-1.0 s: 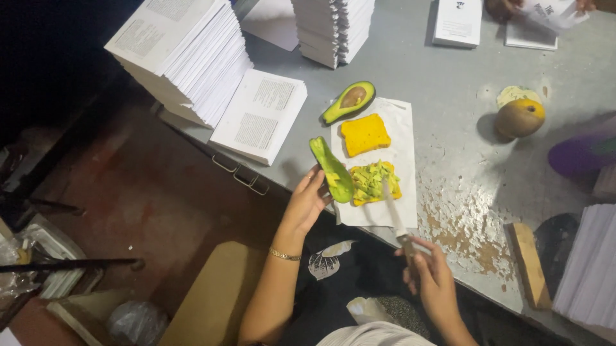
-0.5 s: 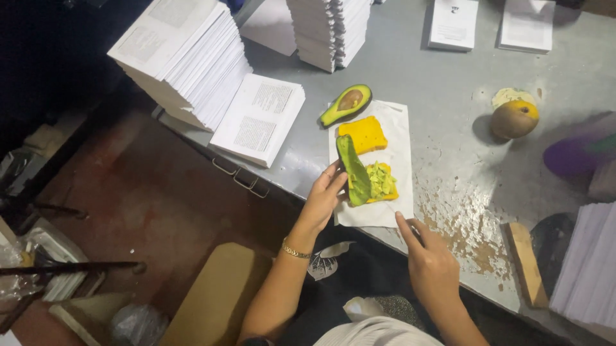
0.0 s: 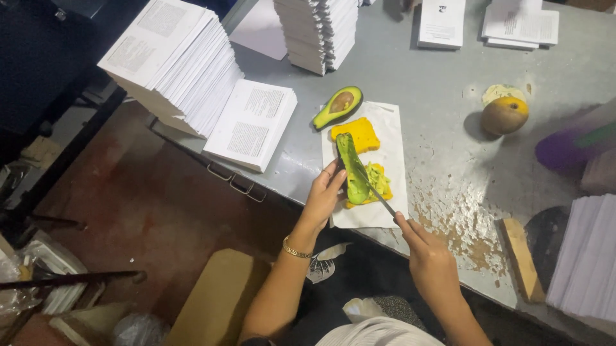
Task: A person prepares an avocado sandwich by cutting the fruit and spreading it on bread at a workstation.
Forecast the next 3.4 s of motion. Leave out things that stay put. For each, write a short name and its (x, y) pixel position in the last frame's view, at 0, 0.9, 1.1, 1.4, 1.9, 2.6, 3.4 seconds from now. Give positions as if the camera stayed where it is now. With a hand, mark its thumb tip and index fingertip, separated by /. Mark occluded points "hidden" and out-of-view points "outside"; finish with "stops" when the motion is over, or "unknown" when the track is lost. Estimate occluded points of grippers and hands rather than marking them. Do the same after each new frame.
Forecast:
scooped green avocado skin: (353, 170) (359, 166) (358, 163) (352, 161) (332, 162) (333, 162) (352, 173)
dark-handled kitchen knife: (393, 213) (387, 227) (387, 227) (385, 228) (411, 214) (419, 227) (394, 218)
left hand: (344, 171)/(345, 156) (352, 171)/(351, 153) (350, 171)/(348, 152) (346, 169)/(342, 151) (323, 164)/(322, 154) (324, 164)/(329, 151) (344, 177)/(347, 163)
right hand: (414, 244)/(398, 218) (405, 252)/(399, 228) (403, 246)/(396, 226) (401, 245)/(393, 224) (419, 237)/(413, 215) (424, 261)/(421, 229) (416, 250)/(401, 223)

